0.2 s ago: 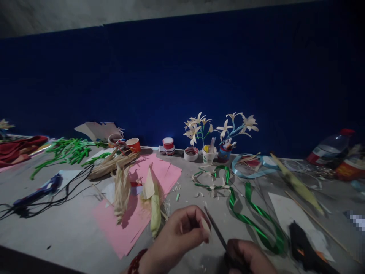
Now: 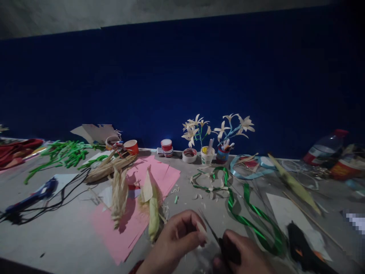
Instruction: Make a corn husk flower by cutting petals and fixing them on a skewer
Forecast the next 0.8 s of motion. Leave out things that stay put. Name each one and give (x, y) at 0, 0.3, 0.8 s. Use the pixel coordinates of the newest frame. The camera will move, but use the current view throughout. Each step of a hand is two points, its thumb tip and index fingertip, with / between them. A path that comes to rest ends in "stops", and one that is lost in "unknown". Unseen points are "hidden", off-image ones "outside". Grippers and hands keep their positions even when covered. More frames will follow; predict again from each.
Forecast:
black-handled scissors: hidden (213, 240) (218, 246)
small corn husk petal: (202, 234) (201, 240) (209, 241)

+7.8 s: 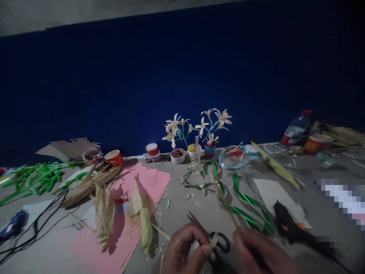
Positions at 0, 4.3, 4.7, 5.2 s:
wooden skewer: hidden (226, 221) (217, 219) (217, 219)
left hand: (208, 247)/(205, 253) (208, 239)/(204, 245) (212, 246)/(209, 252) (208, 240)/(217, 242)

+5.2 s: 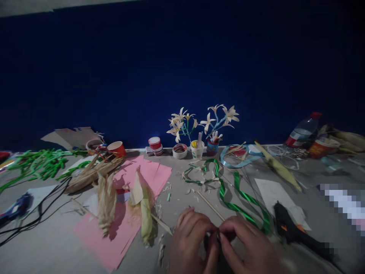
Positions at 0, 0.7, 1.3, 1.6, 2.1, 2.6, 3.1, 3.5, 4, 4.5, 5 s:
small corn husk petal: (218, 235) (213, 231) (222, 229) (218, 229) (226, 226) (225, 225) (228, 224) (222, 229) (224, 227) (228, 223) (224, 223)
left hand: (208, 234)/(217, 237) (202, 232)/(210, 237) (212, 236)/(219, 227) (211, 230)/(217, 236) (212, 232)/(217, 223) (204, 229)/(211, 221) (195, 219)/(204, 219) (215, 229)/(220, 237) (218, 231)/(224, 233) (213, 231)/(216, 228) (211, 225)/(221, 231)
right hand: (226, 234)/(223, 241) (221, 232)/(218, 236) (225, 228)/(226, 239) (222, 230)/(222, 241) (231, 226)/(230, 235) (232, 228)/(231, 238) (234, 228)/(233, 236) (227, 228)/(225, 239) (232, 227)/(231, 233) (237, 225)/(237, 233) (233, 225)/(229, 225)

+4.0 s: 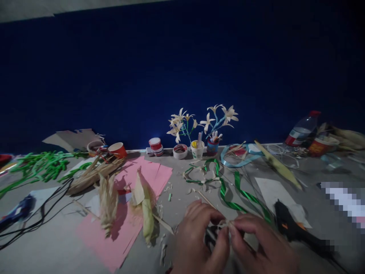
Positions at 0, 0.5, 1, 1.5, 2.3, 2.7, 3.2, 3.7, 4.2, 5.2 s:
small corn husk petal: (224, 225) (228, 221) (225, 221) (223, 223) (220, 227) (220, 227) (218, 225) (222, 238) (228, 242) (225, 243)
left hand: (218, 229)/(224, 230) (214, 229)/(216, 226) (211, 223)/(222, 229) (206, 226)/(215, 233) (209, 225)/(216, 237) (205, 229)/(212, 236) (208, 225)/(208, 237) (210, 222)/(217, 239) (227, 241)/(221, 246) (222, 242)/(220, 251)
right hand: (232, 224)/(231, 230) (237, 223)/(237, 230) (233, 223)/(229, 222) (245, 215)/(243, 218) (225, 225)/(223, 234) (230, 226)/(227, 227) (235, 226)/(224, 215) (225, 237)/(230, 242) (227, 237)/(233, 244) (223, 236)/(231, 246)

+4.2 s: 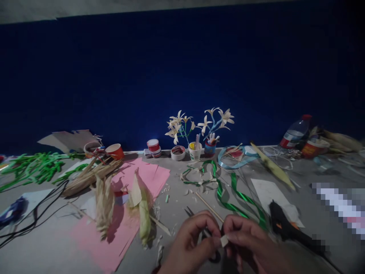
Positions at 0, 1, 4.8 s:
small corn husk petal: (224, 241) (221, 242) (214, 250)
left hand: (223, 240)/(218, 245) (218, 240)/(216, 249) (207, 247)/(204, 252)

